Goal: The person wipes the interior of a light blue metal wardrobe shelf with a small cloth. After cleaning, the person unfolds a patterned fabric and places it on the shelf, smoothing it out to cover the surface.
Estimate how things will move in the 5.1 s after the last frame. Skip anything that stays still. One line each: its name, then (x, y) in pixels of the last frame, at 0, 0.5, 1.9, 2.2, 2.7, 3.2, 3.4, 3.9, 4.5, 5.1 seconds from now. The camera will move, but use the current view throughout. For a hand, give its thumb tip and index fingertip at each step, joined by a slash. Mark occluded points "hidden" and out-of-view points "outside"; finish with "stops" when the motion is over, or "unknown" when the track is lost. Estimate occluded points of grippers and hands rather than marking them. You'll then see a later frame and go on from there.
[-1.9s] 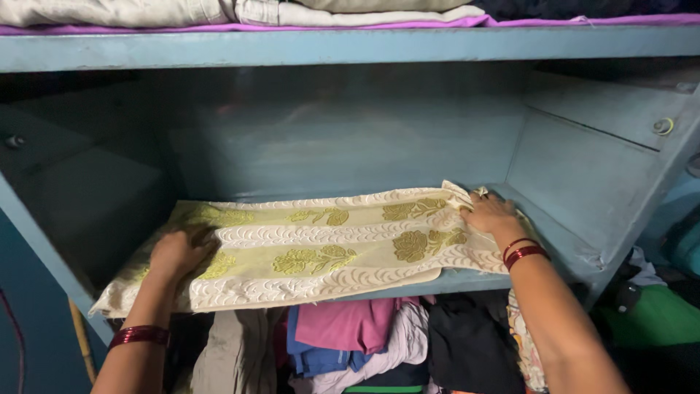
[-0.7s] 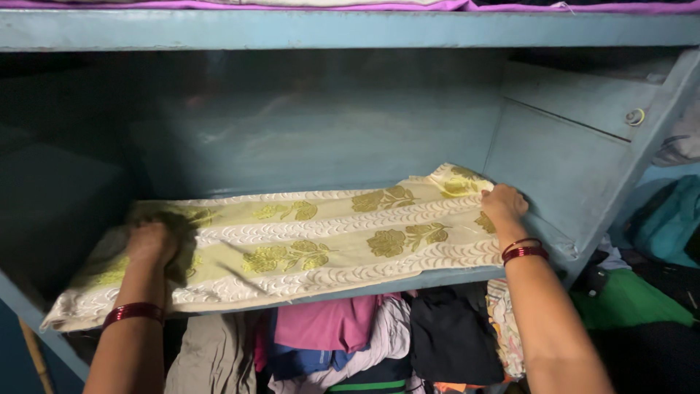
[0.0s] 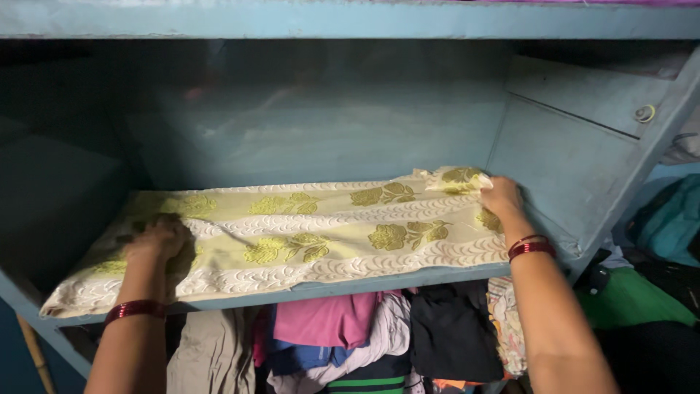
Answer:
left hand: (186, 227)/(172, 213) (264, 238)/(252, 238) (364, 254)/(353, 229) (365, 254)/(354, 228) unknown
right hand: (483, 191)/(489, 185) (480, 191)/(498, 181) (454, 216)/(449, 214) (454, 228)/(473, 228) (456, 238)/(464, 233) (518, 212)/(530, 209) (532, 225)/(548, 221) (531, 255)/(532, 211) (557, 245)/(545, 235) (555, 243)/(558, 243)

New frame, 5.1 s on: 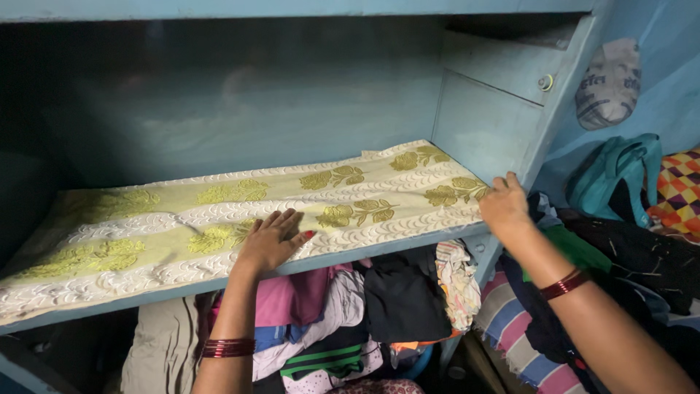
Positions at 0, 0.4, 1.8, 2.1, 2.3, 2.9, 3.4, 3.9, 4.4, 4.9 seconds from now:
right hand: (491, 206)/(494, 206) (410, 192)/(401, 174) (441, 157)/(435, 146) (442, 157)/(441, 156) (438, 150)/(436, 149) (411, 174)/(412, 165) (423, 153)/(418, 145) (441, 157)/(440, 146) (404, 166)/(404, 151) (414, 163)/(411, 149)

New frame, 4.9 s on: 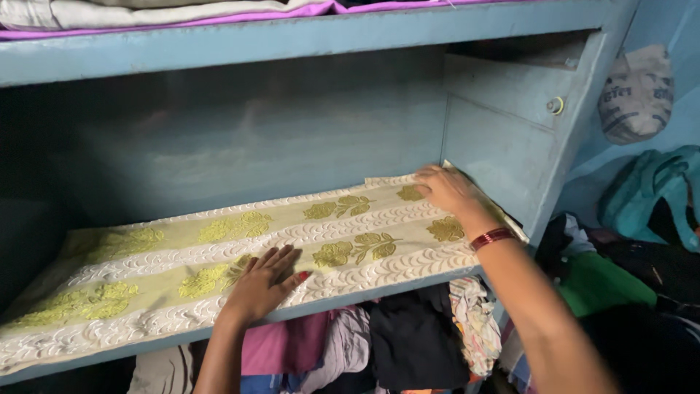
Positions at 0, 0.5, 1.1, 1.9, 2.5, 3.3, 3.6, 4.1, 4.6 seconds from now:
left hand: (307, 276)/(298, 249) (304, 275)/(298, 247) (306, 273)/(295, 246) (142, 300)/(105, 296) (241, 258)/(220, 241) (196, 266)/(172, 253) (192, 265)/(171, 251) (196, 264)/(174, 250) (199, 263)/(180, 249)
right hand: (417, 193)/(415, 178) (437, 224)/(443, 202) (423, 239)/(430, 214) (410, 238)/(424, 215) (332, 244)/(340, 222) (238, 285)/(237, 257) (237, 255)/(242, 233) (435, 208)/(448, 190) (326, 264)/(332, 238)

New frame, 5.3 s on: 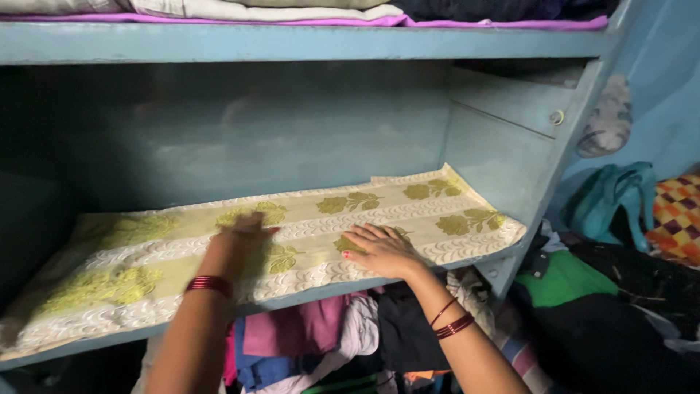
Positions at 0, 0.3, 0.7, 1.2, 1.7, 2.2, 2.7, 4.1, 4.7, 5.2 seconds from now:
left hand: (275, 234)/(265, 218) (162, 237)/(125, 231) (308, 267)/(284, 240) (313, 264)/(288, 237) (317, 263)/(290, 239) (316, 263)/(290, 239) (314, 263)/(289, 239) stops
right hand: (349, 258)/(348, 232) (348, 258)/(348, 233) (346, 256)/(346, 231) (411, 241)/(414, 219) (415, 242)/(421, 224) (453, 232)/(461, 214) (466, 217)/(475, 210) (464, 195)/(465, 194) (449, 192)/(447, 178) (443, 185)/(449, 171)

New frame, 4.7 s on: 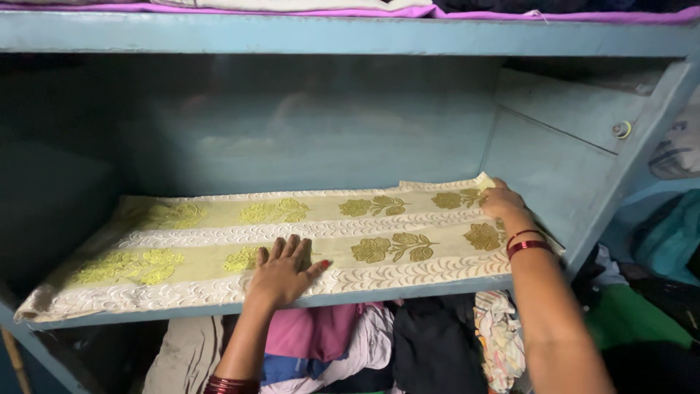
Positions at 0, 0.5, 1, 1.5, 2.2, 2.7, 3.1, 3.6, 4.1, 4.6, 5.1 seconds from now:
left hand: (328, 263)/(305, 236) (327, 264)/(305, 237) (327, 264)/(305, 237) (327, 263)/(305, 236) (328, 262)/(308, 235) (329, 262)/(309, 236) (329, 261)/(309, 235) (329, 262)/(309, 236) (228, 269)/(208, 246) (229, 266)/(213, 243) (256, 257)/(233, 233)
right hand: (486, 206)/(486, 192) (481, 199)/(489, 184) (409, 218)/(397, 201) (446, 188)/(449, 180) (468, 238)/(485, 217) (407, 257)/(423, 231) (474, 244)/(502, 227) (380, 258)/(391, 230) stops

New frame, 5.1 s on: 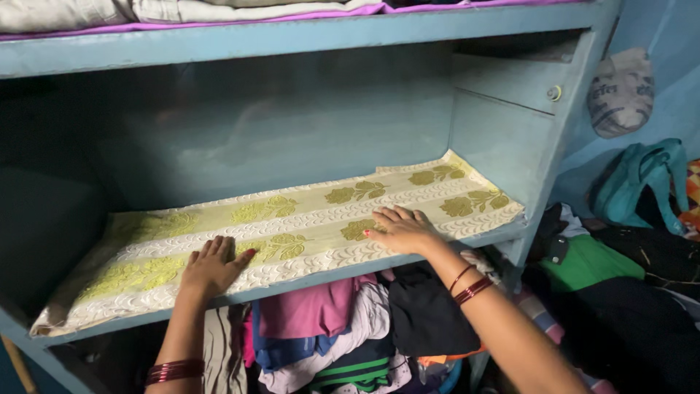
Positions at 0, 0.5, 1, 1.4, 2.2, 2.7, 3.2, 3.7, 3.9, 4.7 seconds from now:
left hand: (254, 252)/(228, 234) (243, 251)/(228, 234) (244, 249)/(225, 233) (246, 247)/(225, 232) (251, 246)/(232, 230) (252, 248)/(232, 232) (255, 247)/(234, 232) (319, 252)/(299, 232) (316, 261)/(298, 239) (148, 284)/(117, 279)
right hand: (368, 236)/(375, 211) (250, 254)/(238, 237) (292, 203)/(295, 189) (309, 181)/(320, 171) (434, 205)/(444, 188) (361, 250)/(358, 228) (471, 216)/(481, 199) (350, 246)/(362, 225) (344, 253)/(352, 227) (348, 250)/(355, 225)

